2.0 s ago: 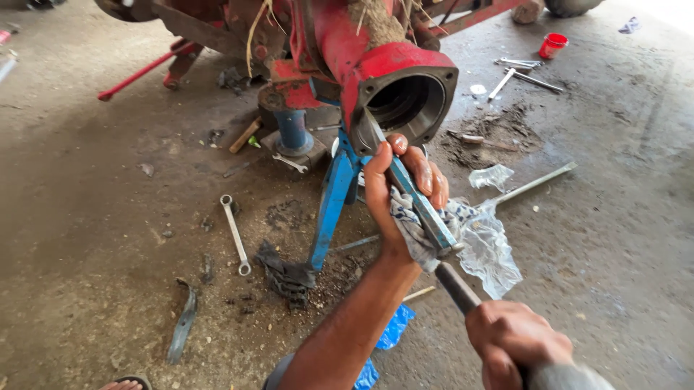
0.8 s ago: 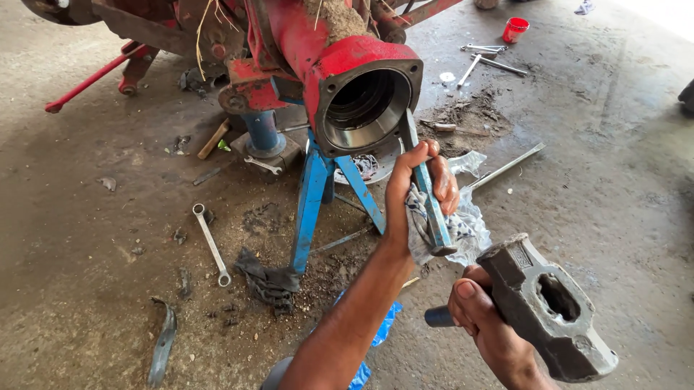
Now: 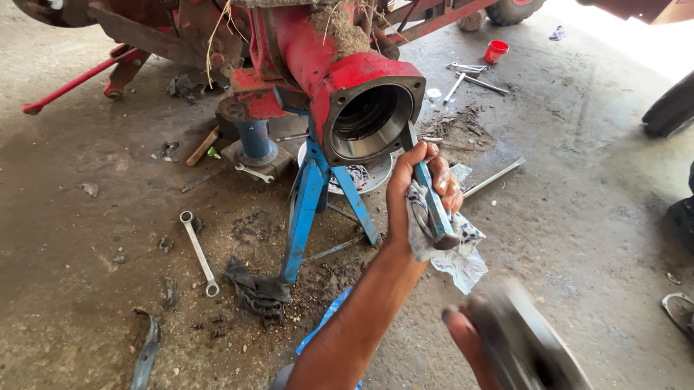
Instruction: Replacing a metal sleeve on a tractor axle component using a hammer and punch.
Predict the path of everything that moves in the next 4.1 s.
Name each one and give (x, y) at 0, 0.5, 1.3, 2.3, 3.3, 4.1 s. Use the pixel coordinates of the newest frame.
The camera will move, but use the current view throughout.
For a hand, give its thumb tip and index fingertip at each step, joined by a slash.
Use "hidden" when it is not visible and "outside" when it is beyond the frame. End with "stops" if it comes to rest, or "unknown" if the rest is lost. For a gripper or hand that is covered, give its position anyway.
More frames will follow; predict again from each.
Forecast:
blue steel chisel punch: (428, 190) (401, 189) (394, 192) (382, 190) (413, 198) (411, 196)
short-handled sledge hammer: (526, 344) (492, 283) (504, 296) (487, 281) (534, 278) (524, 307)
grey-white cloth rag: (419, 220) (401, 223) (406, 226) (392, 222) (408, 226) (403, 226)
left hand: (422, 145)/(433, 154) (388, 150)/(403, 158) (368, 160)/(386, 159) (362, 153)/(378, 157) (392, 160)/(403, 167) (387, 159)/(397, 167)
right hand: (447, 306)/(458, 309) (435, 282)/(439, 295) (440, 284)/(441, 296) (431, 285)/(433, 292) (465, 275)/(460, 281) (452, 285)/(455, 303)

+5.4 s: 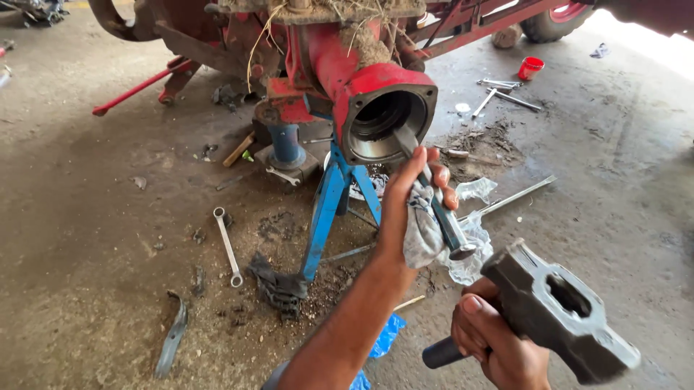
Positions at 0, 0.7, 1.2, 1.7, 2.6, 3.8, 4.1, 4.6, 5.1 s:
blue steel chisel punch: (434, 195) (425, 163) (424, 165) (418, 165) (409, 163) (406, 186) (403, 187) (407, 191) (408, 194)
short-handled sledge hammer: (551, 309) (536, 320) (469, 295) (489, 350) (439, 287) (521, 297) (508, 273) (503, 268) (540, 311)
grey-white cloth rag: (421, 227) (416, 205) (415, 205) (409, 205) (394, 202) (398, 207) (394, 206) stops
left hand: (416, 151)/(430, 159) (414, 121)/(438, 118) (409, 118)/(434, 118) (403, 119)/(430, 118) (395, 117)/(424, 115) (377, 133)/(377, 159) (372, 133)/(373, 158) (369, 134)/(371, 159) (368, 138)/(370, 161)
right hand: (474, 301)/(464, 306) (458, 307)/(455, 313) (419, 266)/(431, 263) (437, 309)/(450, 324) (408, 270)/(421, 275) (457, 285)/(448, 291) (456, 276)/(454, 286) (451, 275)/(450, 288) (454, 286)/(449, 295)

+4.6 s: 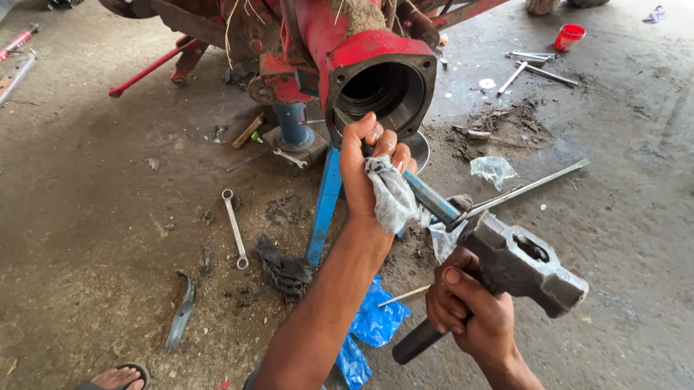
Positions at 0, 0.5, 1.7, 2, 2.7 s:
blue steel chisel punch: (408, 178) (409, 182) (441, 176) (440, 179) (445, 187)
short-handled sledge hammer: (514, 265) (555, 315) (518, 279) (482, 333) (473, 303)
grey-white cloth rag: (394, 197) (390, 198) (417, 199) (416, 201) (426, 208)
left hand: (366, 114)/(368, 143) (365, 119)/(367, 145) (425, 117)/(454, 138) (421, 117)/(444, 140) (439, 132)/(458, 155)
right hand: (455, 271)/(454, 284) (458, 282)/(453, 292) (450, 252)/(448, 252) (436, 291)/(458, 302) (434, 290)/(445, 272)

